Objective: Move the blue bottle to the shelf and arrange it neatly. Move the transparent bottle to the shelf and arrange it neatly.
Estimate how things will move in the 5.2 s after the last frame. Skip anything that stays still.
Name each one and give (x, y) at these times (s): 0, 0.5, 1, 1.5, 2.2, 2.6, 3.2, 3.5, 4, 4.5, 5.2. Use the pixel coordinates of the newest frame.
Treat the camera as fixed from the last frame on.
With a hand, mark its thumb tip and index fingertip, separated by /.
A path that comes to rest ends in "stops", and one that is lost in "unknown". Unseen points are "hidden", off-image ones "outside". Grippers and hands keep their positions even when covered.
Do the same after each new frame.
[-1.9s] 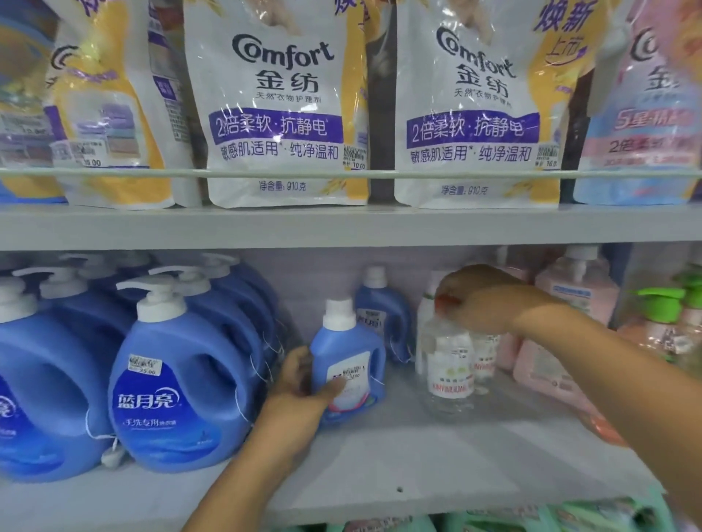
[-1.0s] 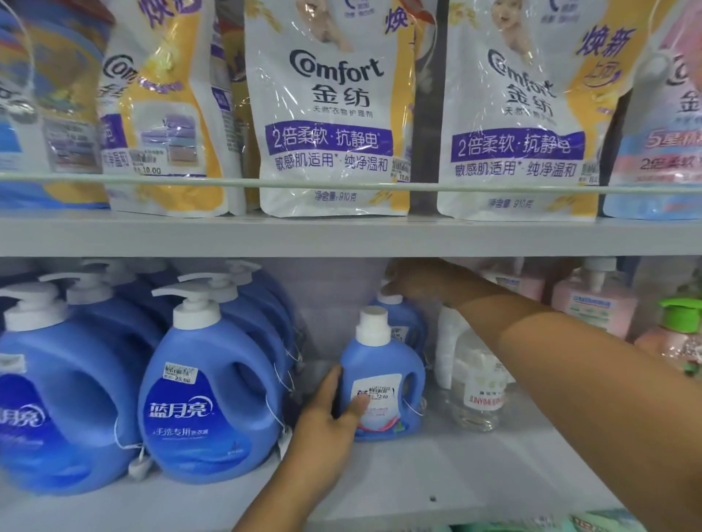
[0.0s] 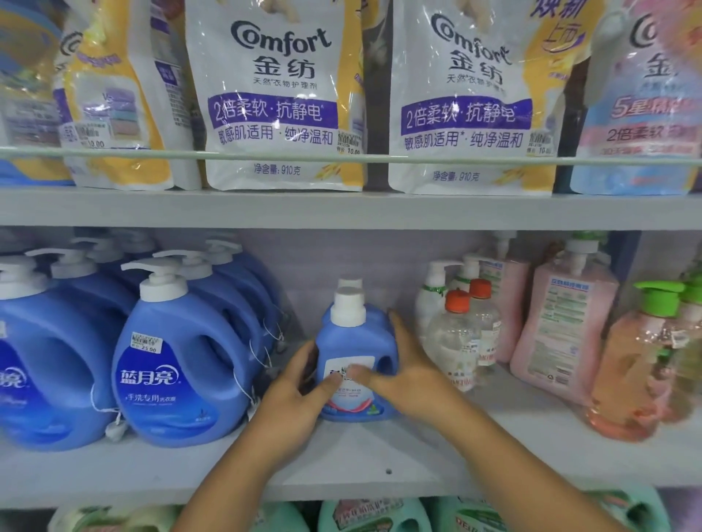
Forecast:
clear bottle with red cap: (452, 346) (452, 346) (452, 346) (450, 349) outside outside outside outside outside outside outside
clear bottle with red cap: (483, 332) (483, 332) (483, 332) (499, 337) outside hidden hidden outside outside outside outside
left hand: (337, 375)/(334, 340) (330, 370)/(330, 338) (382, 383)/(375, 351) (471, 385)/(445, 346) outside/(654, 391) outside outside outside outside outside outside
right hand: (350, 370)/(365, 315) (345, 374)/(375, 314) (484, 350)/(498, 334) (467, 364)/(474, 342) outside unknown

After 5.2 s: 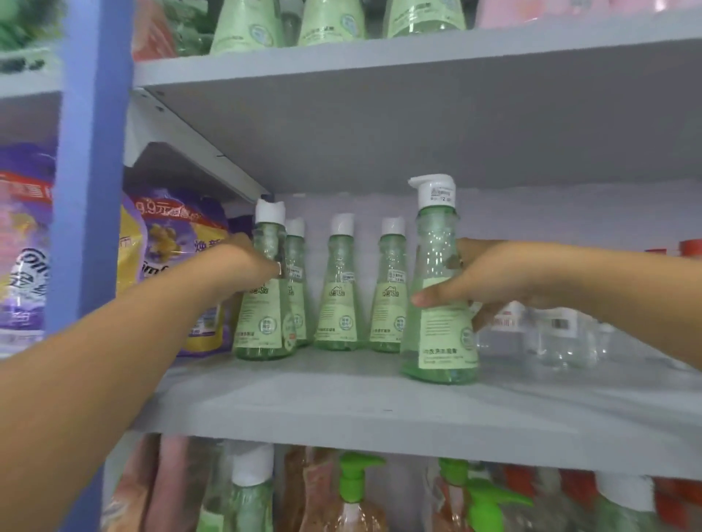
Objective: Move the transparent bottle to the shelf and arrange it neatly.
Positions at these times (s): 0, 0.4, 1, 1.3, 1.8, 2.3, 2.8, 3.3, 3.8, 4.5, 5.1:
clear bottle with red cap: (501, 324) (501, 324) (501, 324) (501, 324) (501, 324) (542, 304) (536, 309) (514, 329) stops
clear bottle with red cap: (691, 263) (691, 263) (691, 263) (691, 263) (691, 263) outside outside outside stops
clear bottle with red cap: (565, 329) (565, 329) (565, 329) (565, 329) (565, 329) (565, 329) (565, 329) (570, 313) (514, 313) (509, 311) (507, 313)
clear bottle with red cap: hidden (552, 294) (552, 294) (552, 294) (552, 294) (552, 294) (552, 294) (552, 294) (547, 315) stops
green pump bottle: (439, 287) (333, 286) (326, 286) (325, 287) (332, 262) stops
green pump bottle: (267, 287) (267, 286) (267, 286) (265, 284) (277, 268) (277, 268) (277, 268) (277, 268) (277, 268) hidden hidden
left hand: (279, 267)/(255, 256) (276, 269)/(262, 268) (281, 283)/(261, 255) (282, 266)/(261, 236) (507, 262)/(466, 250) (522, 278)/(490, 269) (531, 278)/(492, 268) (606, 248)/(551, 257) (524, 262)/(501, 262) (503, 261)/(502, 264) (502, 266)/(490, 271)
right hand: (415, 305)/(418, 287) (302, 301)/(323, 287) (307, 314)/(318, 299) (332, 315)/(357, 292) (637, 255)/(634, 247) (683, 287)/(684, 261) outside (584, 225)/(571, 230) (543, 262)/(557, 271) (539, 257)/(555, 268) (534, 254)/(542, 257)

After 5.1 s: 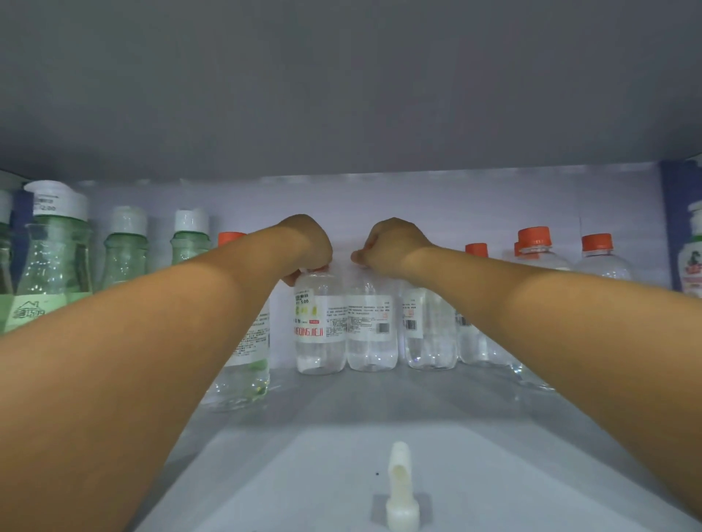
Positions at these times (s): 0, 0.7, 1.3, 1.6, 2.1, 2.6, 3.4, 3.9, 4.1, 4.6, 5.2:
clear bottle with red cap: (247, 346) (247, 346) (247, 346) (247, 346) (247, 346) (247, 346) (247, 346) (226, 329) (251, 328) (292, 256) (292, 256)
clear bottle with red cap: (540, 261) (540, 261) (540, 261) (540, 261) (540, 261) (540, 261) (540, 261) (545, 311) (491, 314) (378, 339) (378, 339)
clear bottle with red cap: (320, 320) (316, 318) (317, 318) (317, 319) (387, 326) stops
clear bottle with red cap: (429, 321) (429, 321) (429, 321) (429, 321) (417, 313) stops
clear bottle with red cap: (475, 327) (475, 327) (475, 327) (475, 327) (475, 327) (475, 327) (475, 327) (475, 327) (475, 327) (475, 327) (492, 310)
clear bottle with red cap: (563, 326) (563, 326) (563, 326) (563, 326) (563, 326) (563, 326) (563, 326) (563, 326) (563, 326) (563, 326) (560, 307)
left hand: (320, 265)/(313, 271) (315, 265)/(303, 278) (326, 272)/(309, 280) (324, 275)/(310, 277) (381, 270)/(365, 250) (373, 257)/(351, 238) (352, 264)/(323, 251) (273, 287)/(226, 258) (290, 285)/(246, 268) (371, 208)/(313, 164) (488, 259)/(468, 262)
right hand: (352, 251)/(370, 254) (358, 254)/(367, 262) (358, 253)/(367, 260) (357, 249)/(370, 247) (404, 253)/(426, 265) (404, 257)/(424, 267) (402, 253)/(427, 261) (503, 290)/(537, 279) (457, 295)/(483, 275) (392, 220)/(406, 243) (511, 247)/(528, 253)

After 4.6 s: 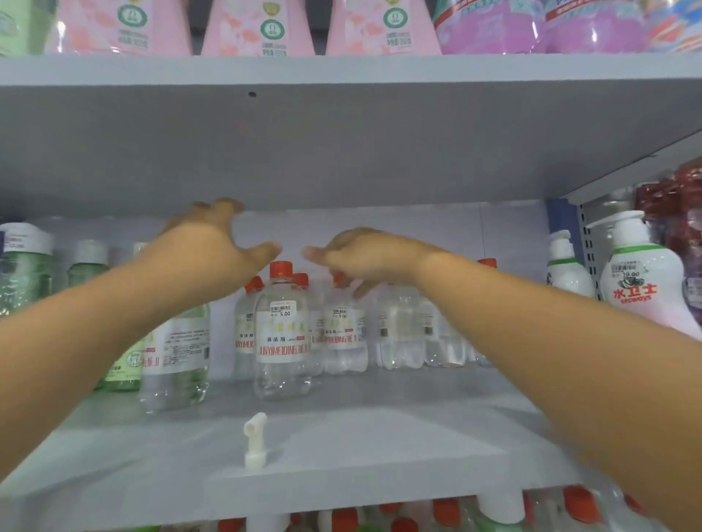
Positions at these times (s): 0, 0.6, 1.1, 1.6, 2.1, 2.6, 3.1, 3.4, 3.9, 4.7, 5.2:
clear bottle with red cap: (401, 324) (402, 324) (390, 325) (389, 325) stops
clear bottle with red cap: (444, 329) (450, 320) (435, 318) (432, 320) stops
clear bottle with red cap: (487, 269) (487, 269) (487, 269) (487, 269) (487, 269) (487, 269) (496, 317) (473, 316) stops
left hand: (282, 246)/(242, 210) (403, 281)/(391, 283) (391, 274)/(379, 284) (386, 274)/(384, 282) (386, 273)/(378, 280) (386, 273)/(375, 281) (385, 266)/(379, 273) (388, 273)/(379, 277) (386, 272)/(380, 278) (386, 270)/(384, 272) (401, 284)/(389, 262)
right hand: (301, 255)/(324, 270) (421, 270)/(438, 275) (418, 271)/(420, 272) (412, 271)/(419, 272) (413, 271)/(425, 272) (418, 273)/(420, 272) (481, 266)/(497, 276) (458, 271)/(464, 273) (445, 277)/(458, 269) (452, 275)/(464, 279) (436, 267)/(457, 251)

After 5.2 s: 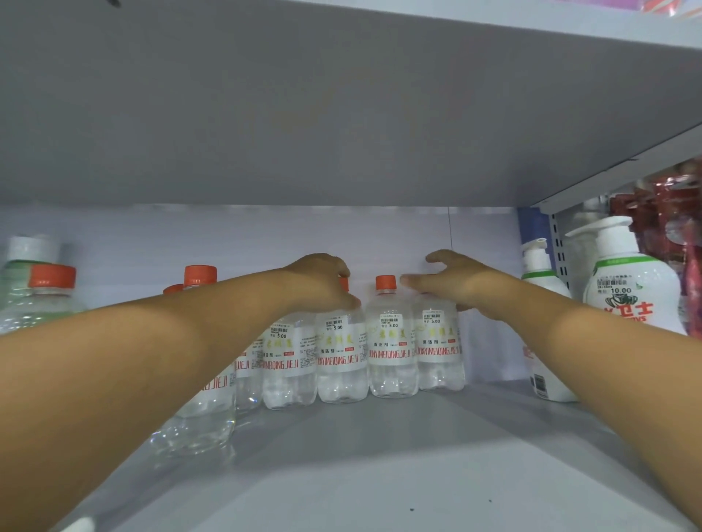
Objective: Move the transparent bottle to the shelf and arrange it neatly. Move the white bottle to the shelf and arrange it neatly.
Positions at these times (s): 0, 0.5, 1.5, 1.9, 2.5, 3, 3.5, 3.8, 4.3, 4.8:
clear bottle with red cap: (46, 305) (46, 305) (105, 364) (142, 361) (142, 361) (148, 359) (145, 350) stops
clear bottle with red cap: (202, 382) (202, 382) (233, 358) (221, 355) (216, 356) (216, 355) (216, 343) stops
clear bottle with red cap: (439, 335) (434, 318) stops
white pump bottle with pink label: (630, 291) (630, 291) (630, 291) (630, 291) (630, 291) (630, 291) (630, 291) outside (642, 339) (481, 347)
left hand: (359, 297)/(347, 271) (362, 301)/(348, 269) (123, 331)/(118, 301) (172, 335)/(151, 311) (149, 313)/(152, 301) (153, 316)/(155, 286) (152, 274)/(131, 248) (459, 256)/(419, 250) (578, 341)/(533, 324) (446, 343)/(392, 311)
right hand: (399, 277)/(424, 260) (386, 318)/(406, 283) (197, 314)/(245, 299) (188, 314)/(228, 296) (189, 310)/(237, 290) (190, 315)/(244, 292) (239, 298)/(277, 270) (630, 262)/(658, 246) (569, 332)/(557, 343) (526, 334)/(535, 315)

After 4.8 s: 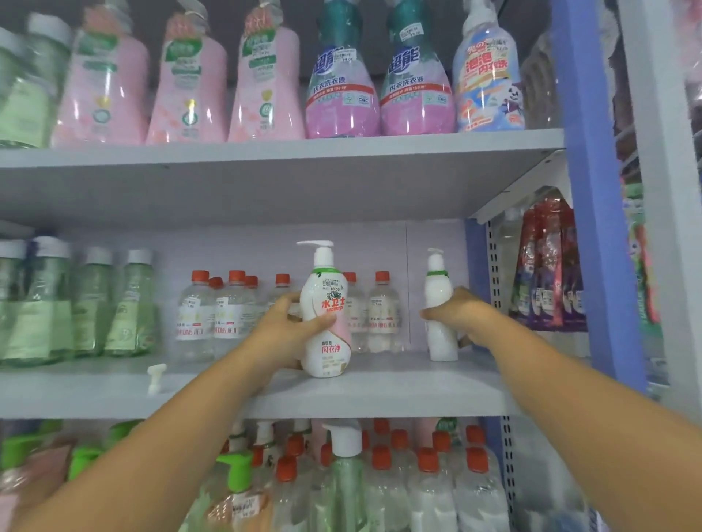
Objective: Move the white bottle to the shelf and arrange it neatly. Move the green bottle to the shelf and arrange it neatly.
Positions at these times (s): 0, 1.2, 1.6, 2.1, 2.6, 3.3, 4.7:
white pump bottle with pink label: (325, 314) outside outside (13, 511) stops
white pump bottle with green collar: (440, 308) outside outside (121, 528) (121, 528) hidden hidden
green pump bottle: (347, 488) (347, 488) (347, 488) (348, 496) outside (275, 421) (242, 307)
left hand: (333, 314)/(314, 296) outside outside/(10, 523) outside outside outside outside
right hand: (418, 314)/(439, 303) outside outside/(146, 515) (150, 494)/(205, 467) outside outside (49, 334)/(88, 330)

